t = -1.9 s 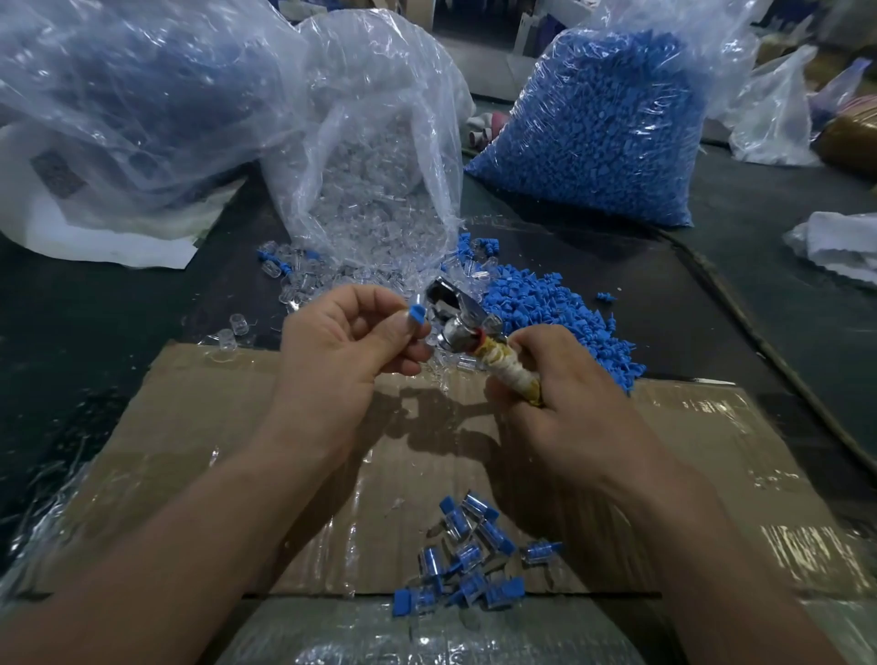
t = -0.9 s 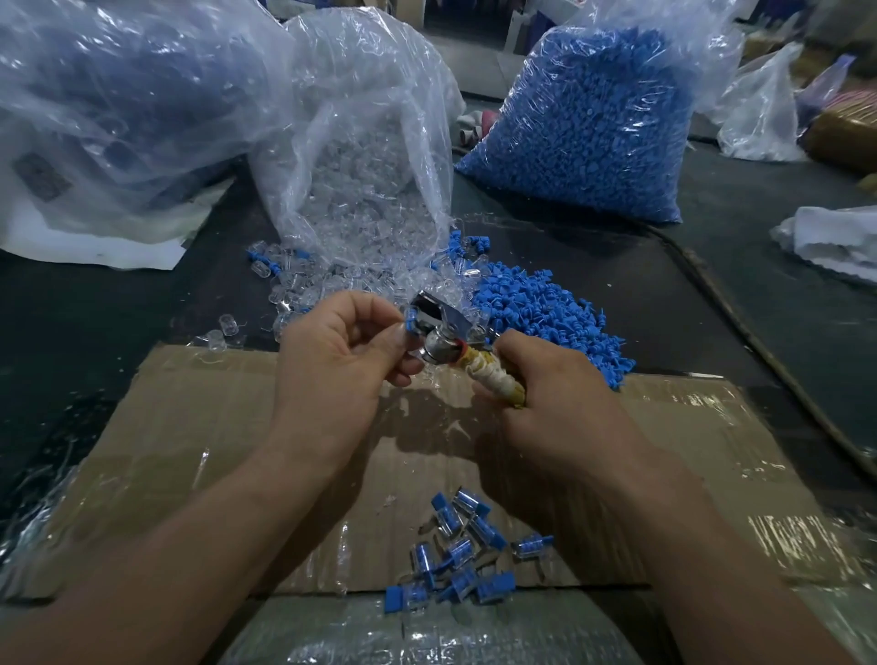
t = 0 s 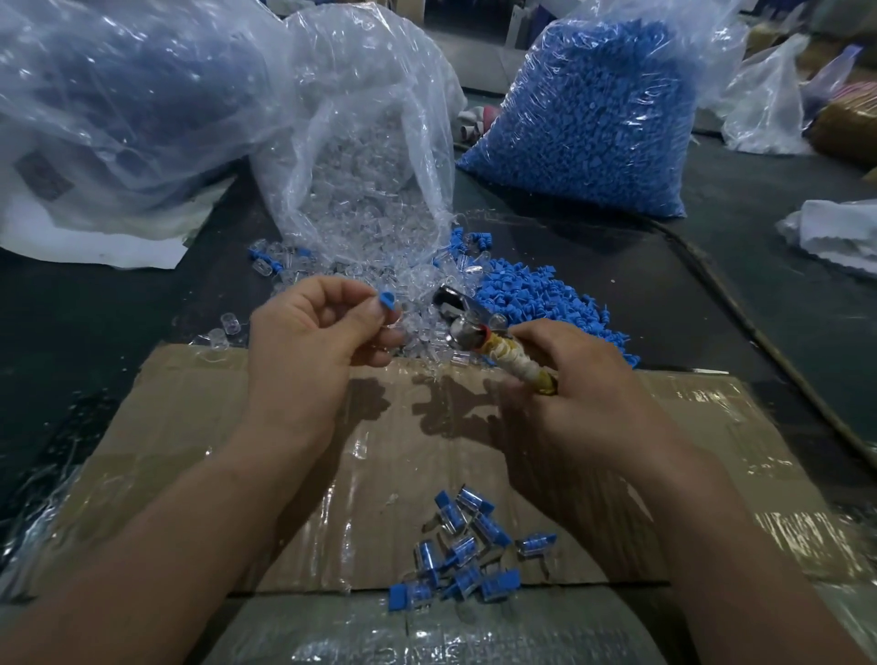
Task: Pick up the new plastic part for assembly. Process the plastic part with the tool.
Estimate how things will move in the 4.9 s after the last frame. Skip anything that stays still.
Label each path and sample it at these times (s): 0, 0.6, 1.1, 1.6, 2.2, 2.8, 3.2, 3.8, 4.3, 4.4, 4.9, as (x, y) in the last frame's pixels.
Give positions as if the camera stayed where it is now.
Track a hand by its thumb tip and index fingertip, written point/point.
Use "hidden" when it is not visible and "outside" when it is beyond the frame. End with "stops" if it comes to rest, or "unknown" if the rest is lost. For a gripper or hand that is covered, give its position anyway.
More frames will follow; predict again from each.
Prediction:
metal pliers with wrapped handles: (488, 339) (479, 363) (465, 406) (462, 418) (464, 425) stops
assembled blue and clear plastic part: (386, 300) (476, 451) (483, 505) stops
small blue plastic plug: hidden hidden hidden hidden hidden hidden (471, 340) (452, 353) (455, 352) (453, 354) (456, 366)
small clear plastic housing: hidden hidden hidden hidden hidden (393, 330) (422, 337) (444, 353) (444, 359) (444, 360) (445, 366)
left hand: (380, 307)/(382, 301) (476, 448)/(476, 451) (442, 354)/(444, 382) (397, 347)/(389, 311) (403, 345)/(395, 324) (415, 338)/(404, 331) (431, 352)/(429, 326) (450, 364)/(462, 343) (457, 370)/(459, 356) (451, 368)/(451, 359) (450, 382)/(453, 366)
right hand: (492, 377)/(488, 335) (484, 403)/(495, 351) (462, 458)/(465, 381) (463, 485)/(457, 381) (490, 356)/(497, 369) (506, 346)/(503, 344) (472, 349)/(473, 338) (433, 368)/(441, 344) (451, 378)/(443, 339) (451, 376)/(445, 345) (444, 381)/(441, 347)

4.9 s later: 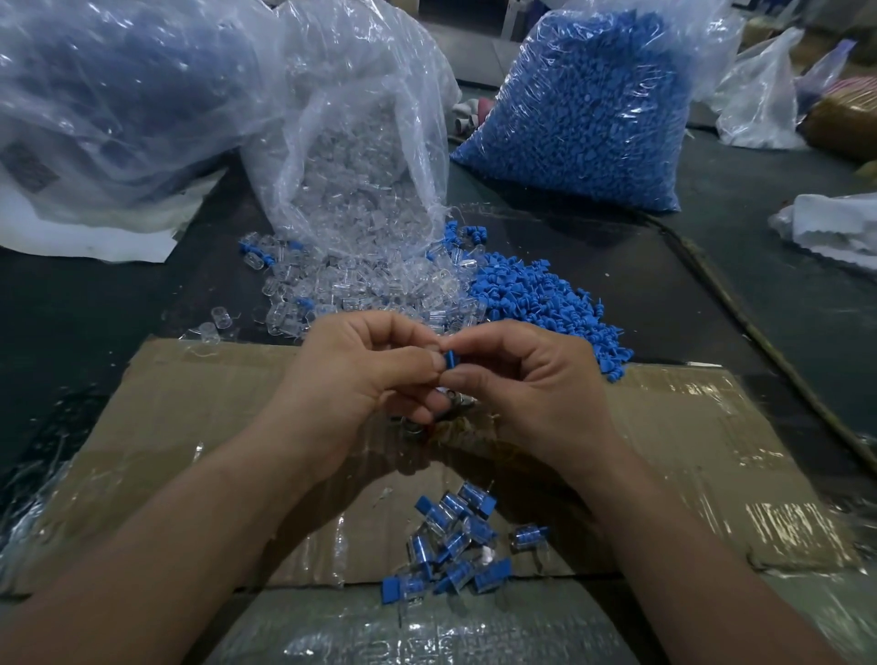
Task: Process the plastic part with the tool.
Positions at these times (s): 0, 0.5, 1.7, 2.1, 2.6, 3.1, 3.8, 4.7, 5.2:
metal pliers with wrapped handles: (447, 421) (447, 421) (447, 421) (463, 420) (474, 386) (467, 330) (463, 334) (460, 339) (453, 336)
small blue plastic plug: (449, 359) (455, 358) (438, 349) (427, 333) (408, 316) (405, 309) stops
small clear plastic housing: (438, 359) (443, 357) (431, 350) (420, 336) hidden hidden hidden hidden hidden
left hand: (444, 375)/(447, 359) (448, 374)/(461, 359) (437, 367)/(433, 354) (422, 347)/(419, 337) (402, 332)/(401, 320) (406, 321)/(404, 308) (404, 318)/(405, 310) (407, 321)/(411, 318) (400, 318)/(403, 313)
right hand: (437, 374)/(434, 340) (447, 369)/(447, 324) (485, 402)/(477, 340) (504, 498)/(474, 384) (511, 395)/(503, 383) (479, 368)/(498, 342) (468, 375)/(485, 351) (467, 378)/(496, 379) (462, 377)/(478, 366)

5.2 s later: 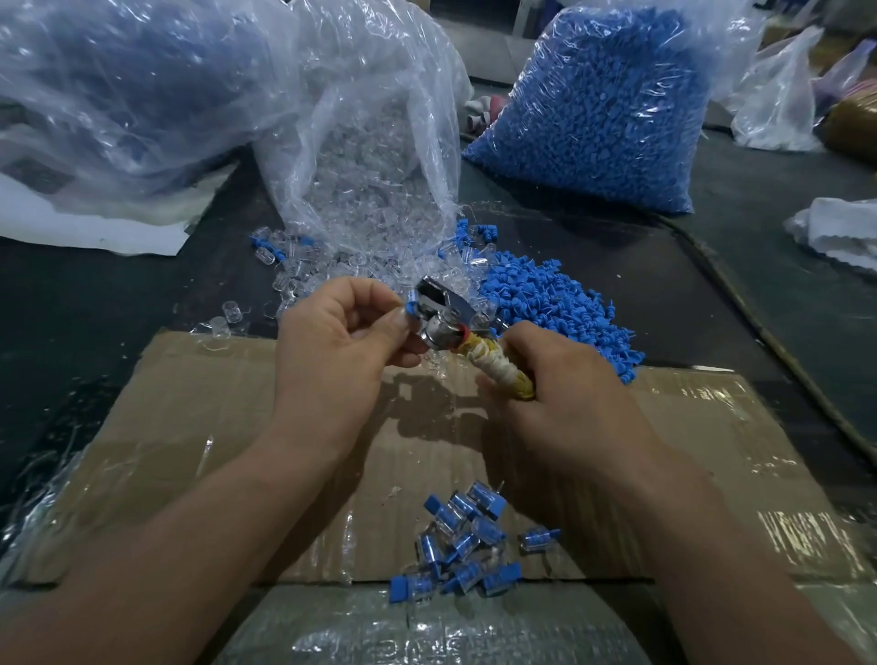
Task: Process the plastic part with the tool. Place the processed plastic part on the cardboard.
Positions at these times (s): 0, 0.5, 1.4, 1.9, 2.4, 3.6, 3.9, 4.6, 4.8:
metal pliers with wrapped handles: (463, 336) (484, 350) (472, 410) (478, 415) stops
small blue plastic plug: (411, 308) (401, 286) hidden hidden hidden hidden hidden hidden hidden
small blue plastic plug: hidden hidden hidden hidden hidden hidden (534, 354) (481, 333) (473, 343)
small clear plastic housing: hidden hidden hidden hidden hidden (422, 327) (430, 327) (457, 340) (461, 348)
left hand: (410, 317)/(414, 312) (393, 293)/(400, 286) (437, 346)/(453, 345) (397, 332)/(409, 288) (375, 335)/(387, 307) (432, 331)/(443, 315) (431, 337)/(453, 295) (458, 359)/(462, 335) (461, 362)/(467, 340)
right hand: (471, 377)/(487, 366) (495, 392)/(493, 348) (472, 431)/(469, 369) (490, 374)/(488, 364) (549, 318)/(554, 336) (548, 347)/(550, 321) (538, 343)/(524, 329) (481, 339)/(483, 322) (469, 345)/(474, 334)

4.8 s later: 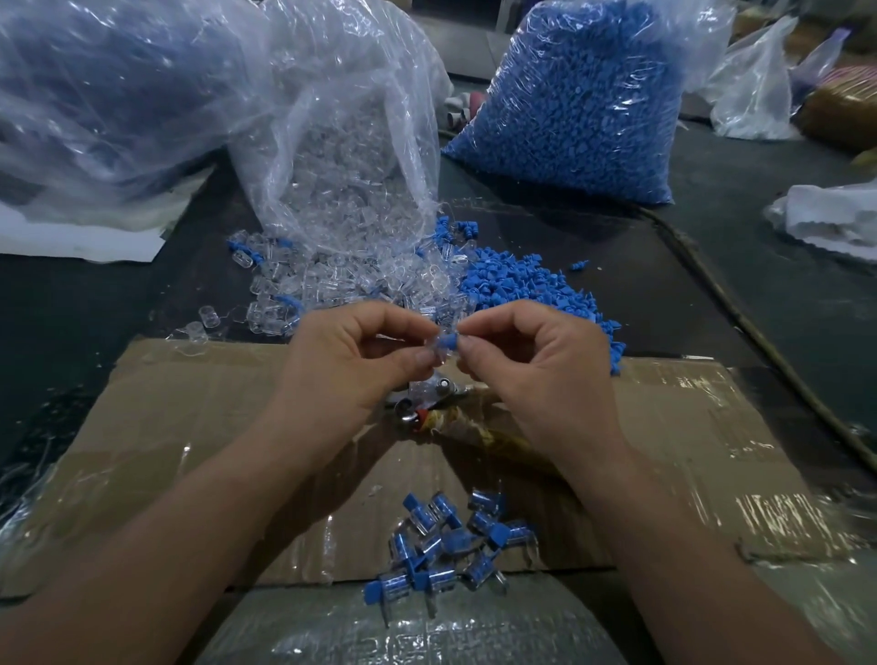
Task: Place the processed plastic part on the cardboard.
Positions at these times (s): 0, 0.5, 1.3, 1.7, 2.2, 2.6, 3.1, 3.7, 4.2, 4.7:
metal pliers with wrapped handles: (449, 413) (449, 413) (449, 413) (449, 413) (449, 413) (449, 413) (449, 413) (455, 403) (497, 327) (461, 330)
small blue plastic plug: (448, 340) (447, 349) (456, 353) (450, 367) (445, 356) (444, 355) (430, 344) (409, 329) (388, 305) (399, 311)
left hand: (436, 359)/(443, 337) (442, 364)/(445, 352) (448, 383)/(456, 359) (452, 380)/(452, 370) (431, 371)/(447, 360) (432, 374)/(445, 361) (426, 361)/(423, 348) (404, 346)/(405, 332) (385, 322)/(384, 310) (400, 323)/(398, 312)
right hand: (445, 341)/(448, 331) (447, 369)/(433, 336) (440, 385)/(446, 346) (428, 408)/(441, 355) (434, 370)/(429, 332) (436, 366)/(433, 317) (464, 386)/(471, 339) (473, 438)/(462, 378) (521, 364)/(521, 352) (476, 376)/(488, 346)

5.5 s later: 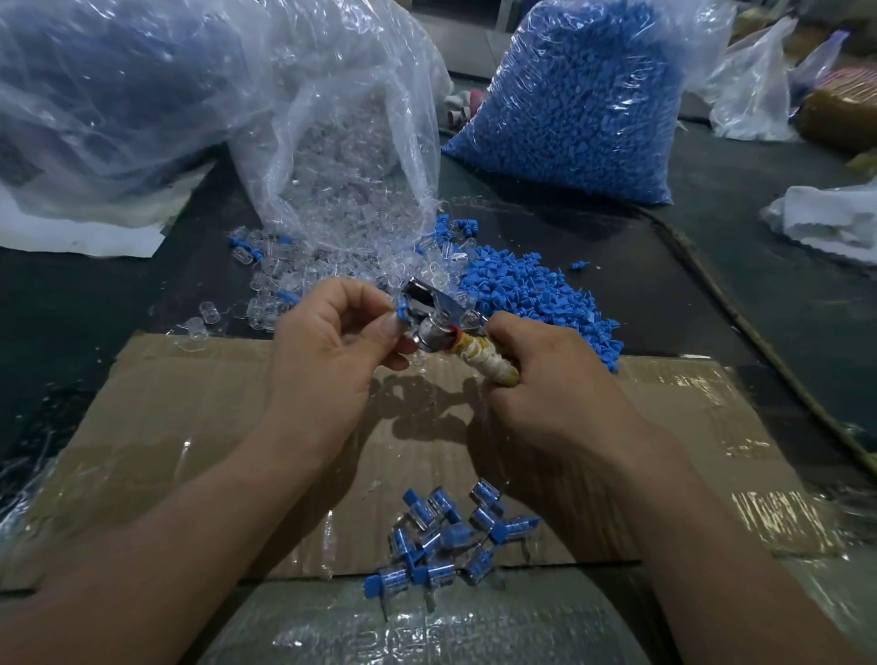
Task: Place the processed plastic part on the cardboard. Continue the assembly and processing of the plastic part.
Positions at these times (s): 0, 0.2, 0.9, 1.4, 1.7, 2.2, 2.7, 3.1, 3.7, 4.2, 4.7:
metal pliers with wrapped handles: (458, 335) (458, 335) (464, 338) (480, 386) (462, 389) (454, 405) (447, 413) (449, 419) stops
small blue plastic plug: (401, 311) (402, 312) (406, 319) (456, 400) (426, 494) (385, 440) stops
small blue plastic plug: hidden hidden hidden hidden hidden hidden hidden hidden hidden (507, 311) (448, 339)
small clear plastic housing: hidden hidden hidden hidden hidden hidden hidden hidden (387, 317) (394, 312) (427, 338)
left hand: (402, 322)/(406, 318) (401, 319)/(404, 317) (399, 324)/(406, 317) (450, 395)/(461, 383) (480, 466)/(473, 467) (393, 345)/(401, 324) (402, 335)/(407, 330) (385, 329)/(388, 334) (392, 344)/(396, 309) (392, 327)/(409, 302) (430, 346)/(433, 330)
right hand: (473, 381)/(479, 364) (471, 382)/(477, 364) (480, 372)/(473, 339) (472, 430)/(477, 370) (461, 463)/(458, 363) (451, 452)/(450, 368) (450, 459)/(432, 377) (446, 438)/(439, 384) (510, 335)/(501, 318) (491, 322)/(487, 301) (436, 351)/(432, 313)

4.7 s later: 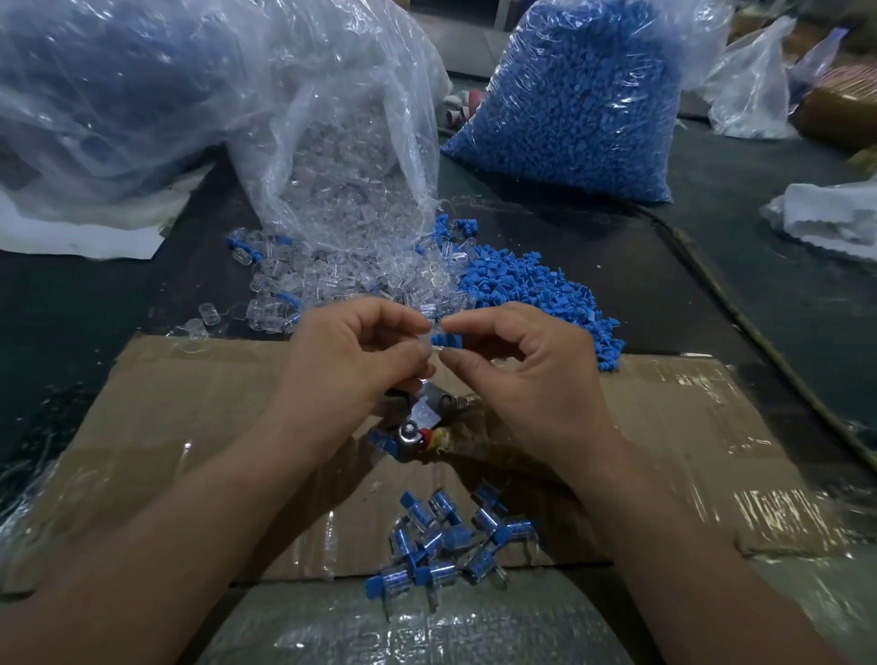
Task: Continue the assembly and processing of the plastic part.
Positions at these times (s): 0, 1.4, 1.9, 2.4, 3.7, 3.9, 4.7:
metal pliers with wrapped handles: (441, 425) (441, 425) (441, 425) (441, 425) (454, 422) (455, 422) (459, 371)
small blue plastic plug: (448, 340) (440, 338) (430, 339) (441, 350) (412, 328) (412, 328) (385, 305)
left hand: (431, 347)/(433, 331) (439, 351)/(440, 332) (428, 348)/(427, 338) (424, 362)/(439, 354) (408, 343)/(406, 333) (406, 345)/(404, 333) (382, 321)/(380, 310)
right hand: (437, 351)/(432, 313) (444, 339)/(447, 351) (419, 355)/(429, 340) (433, 359)/(432, 308) (481, 483)/(462, 392) (471, 480)/(457, 388) (477, 386)/(486, 371)

